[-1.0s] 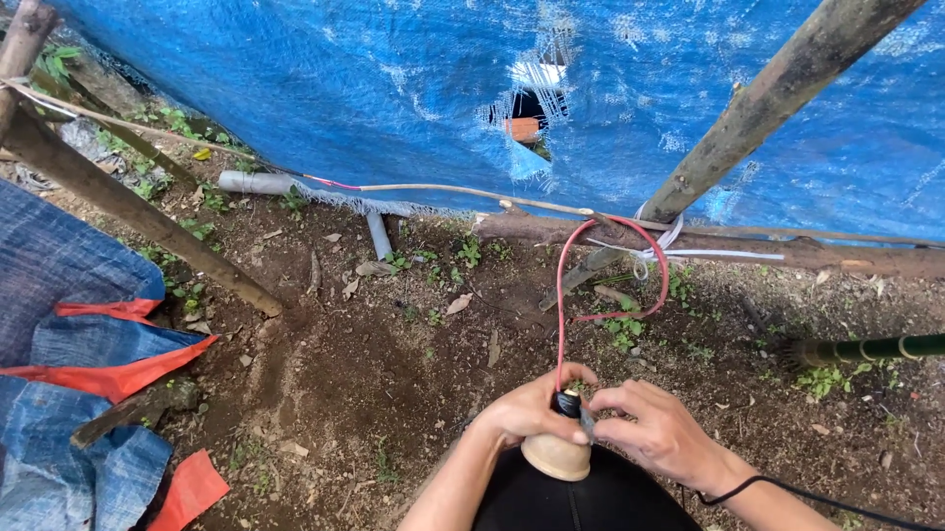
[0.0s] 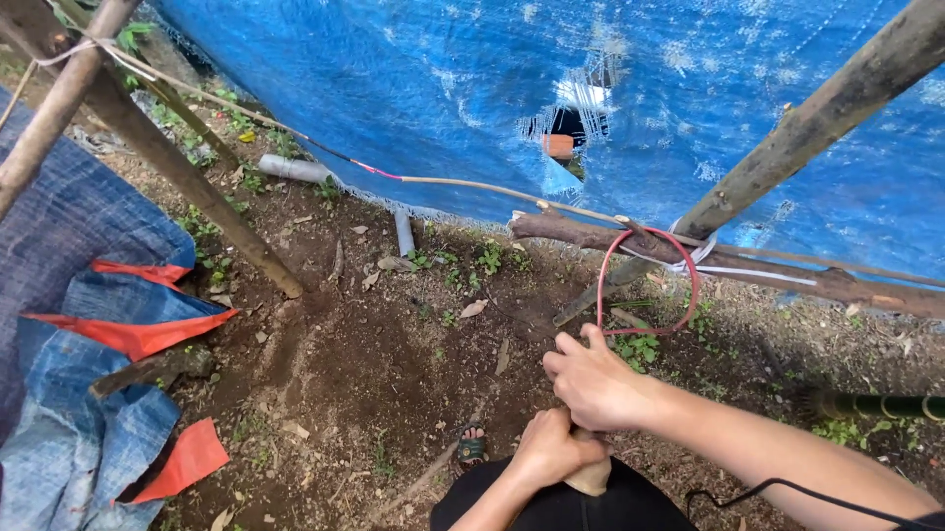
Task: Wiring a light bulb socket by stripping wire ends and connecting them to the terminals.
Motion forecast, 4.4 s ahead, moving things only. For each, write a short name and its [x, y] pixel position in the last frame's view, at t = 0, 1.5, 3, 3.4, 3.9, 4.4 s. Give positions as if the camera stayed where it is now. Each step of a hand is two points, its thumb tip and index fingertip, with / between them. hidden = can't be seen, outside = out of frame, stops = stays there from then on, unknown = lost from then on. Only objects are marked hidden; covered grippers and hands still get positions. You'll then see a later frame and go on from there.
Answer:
tan bulb socket with black neck: [588, 466] [577, 433] [562, 440] [554, 444] [563, 430] [558, 410]
left hand: [610, 450]/[581, 448] [594, 444]/[548, 364] [543, 448]/[569, 381] [528, 437]/[571, 382] [574, 453]/[563, 373] [568, 429]/[524, 346]
right hand: [569, 398]/[581, 400] [595, 396]/[588, 352] [593, 381]/[543, 386] [561, 406]/[534, 406] [546, 400]/[540, 396] [536, 384]/[529, 365]

